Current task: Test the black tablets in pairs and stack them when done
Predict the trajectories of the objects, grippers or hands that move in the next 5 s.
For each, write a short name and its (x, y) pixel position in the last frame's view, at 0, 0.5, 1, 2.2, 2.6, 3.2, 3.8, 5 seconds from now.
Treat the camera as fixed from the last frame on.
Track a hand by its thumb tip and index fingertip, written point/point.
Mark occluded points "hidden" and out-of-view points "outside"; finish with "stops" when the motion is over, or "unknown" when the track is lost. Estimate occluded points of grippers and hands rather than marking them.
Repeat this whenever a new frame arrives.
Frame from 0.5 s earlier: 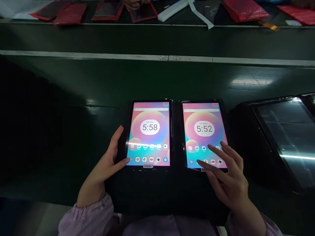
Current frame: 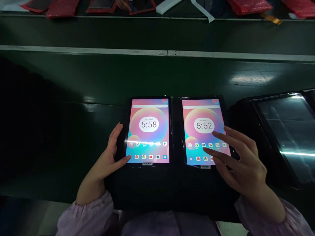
left hand: (130, 152)/(119, 123) (123, 148)/(118, 125) (123, 126)/(118, 113) (128, 126)/(122, 114) (127, 125)/(123, 113) (130, 126)/(123, 115) (129, 125)/(122, 115) (127, 126)/(123, 113)
right hand: (213, 152)/(203, 151) (198, 158)/(192, 164) (224, 132)/(213, 132) (232, 132)/(221, 139) (224, 130)/(212, 125) (227, 127)/(217, 123) (199, 140)/(189, 137) (208, 131)/(195, 126)

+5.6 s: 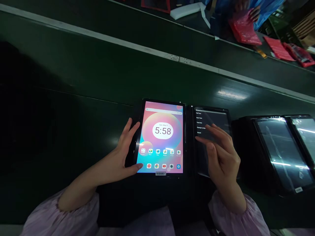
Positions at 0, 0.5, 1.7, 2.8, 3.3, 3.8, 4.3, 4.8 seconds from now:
left hand: (143, 160)/(135, 122) (142, 160)/(137, 124) (137, 133)/(138, 120) (138, 131)/(137, 117) (132, 126)/(134, 115) (144, 110)/(139, 97) (135, 117)/(136, 109) (134, 123)/(136, 109)
right hand: (207, 142)/(193, 138) (193, 138)/(183, 135) (182, 134)/(173, 130) (178, 134)/(170, 128) (214, 127)/(205, 123) (239, 134)/(228, 134) (237, 135)/(226, 139) (209, 150)/(201, 151)

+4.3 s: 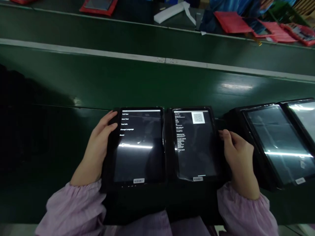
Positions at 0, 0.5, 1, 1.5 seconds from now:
left hand: (116, 121)/(117, 113) (116, 127)/(117, 113) (121, 123)/(118, 110) (122, 116)/(120, 107)
right hand: (224, 129)/(216, 135) (190, 148)/(184, 150) (198, 131)/(192, 126) (202, 125)/(195, 120)

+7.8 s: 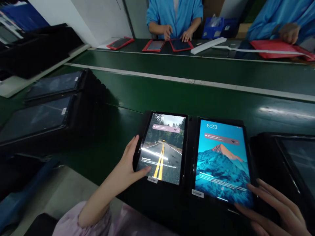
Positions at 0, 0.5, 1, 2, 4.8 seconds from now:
left hand: (149, 160)/(136, 135) (137, 150)/(129, 132) (141, 163)/(131, 136) (140, 163)/(132, 136) (136, 126)/(140, 124)

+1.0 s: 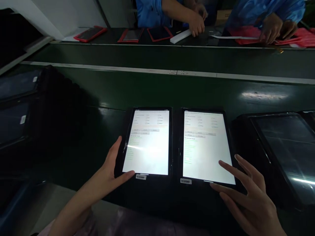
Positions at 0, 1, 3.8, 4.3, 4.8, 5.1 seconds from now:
left hand: (129, 162)/(115, 136) (127, 162)/(115, 136) (118, 124)/(125, 121) unknown
right hand: (222, 183)/(212, 183) (204, 184)/(196, 179) (199, 150)/(192, 148) (228, 138)/(220, 136) (223, 139)/(214, 134) (182, 140)/(175, 134)

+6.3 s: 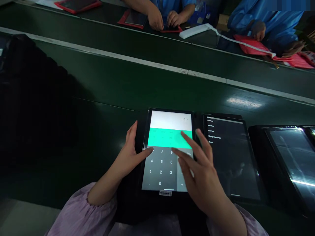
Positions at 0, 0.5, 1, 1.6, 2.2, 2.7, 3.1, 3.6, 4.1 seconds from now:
left hand: (153, 143)/(138, 119) (145, 141)/(137, 121) (141, 134)/(137, 121) (152, 121)/(143, 104) (146, 124)/(143, 108) (146, 125)/(142, 105) (149, 121)/(141, 104) (152, 116)/(146, 103) (146, 117)/(142, 105)
right hand: (181, 156)/(170, 147) (189, 148)/(181, 139) (226, 143)/(214, 135) (267, 161)/(244, 146) (236, 173)/(220, 165) (246, 170)/(230, 165) (244, 150)/(232, 138) (250, 145)/(235, 134) (241, 154)/(227, 143)

